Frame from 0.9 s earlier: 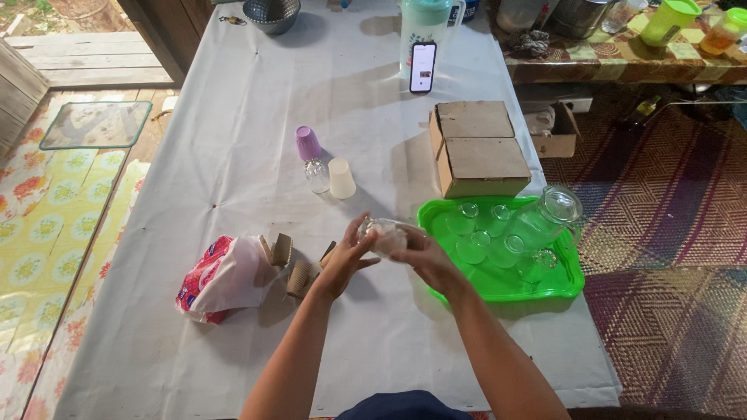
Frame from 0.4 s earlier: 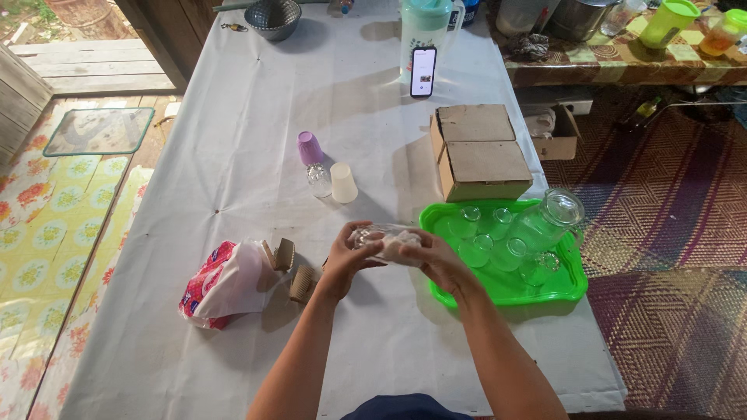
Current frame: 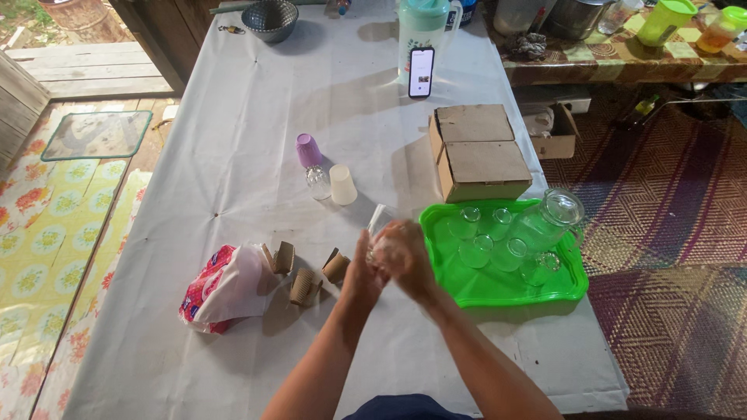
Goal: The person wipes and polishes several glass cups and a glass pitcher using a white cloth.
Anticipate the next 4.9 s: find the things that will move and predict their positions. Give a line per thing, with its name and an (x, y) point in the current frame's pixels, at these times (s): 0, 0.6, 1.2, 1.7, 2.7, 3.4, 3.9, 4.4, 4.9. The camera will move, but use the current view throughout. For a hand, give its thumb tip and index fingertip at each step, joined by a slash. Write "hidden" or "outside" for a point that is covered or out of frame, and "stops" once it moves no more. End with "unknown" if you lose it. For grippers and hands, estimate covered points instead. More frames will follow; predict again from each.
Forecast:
clear glass cup: (378, 251) (389, 262) (394, 252) (397, 246) (403, 239) (400, 238) (402, 245) (394, 249) (395, 238)
white wiping cloth: (391, 247) (391, 224) (402, 234) (402, 232) (423, 224) (425, 226) (415, 235) (417, 247) (419, 240)
left hand: (364, 230)/(387, 231) (374, 244)/(400, 240) (405, 266)/(401, 249) (413, 271)/(380, 227) (393, 243)/(377, 222) (369, 235)/(396, 235) (415, 277)/(389, 230) (388, 263)/(379, 233) (373, 244)/(369, 220)
right hand: (383, 242)/(383, 233) (387, 238)/(382, 237) (394, 228)/(402, 229) (393, 224)/(400, 205) (411, 215)/(419, 196) (422, 211)/(425, 193) (403, 225)/(414, 202) (444, 213)/(400, 233) (405, 267)/(406, 248)

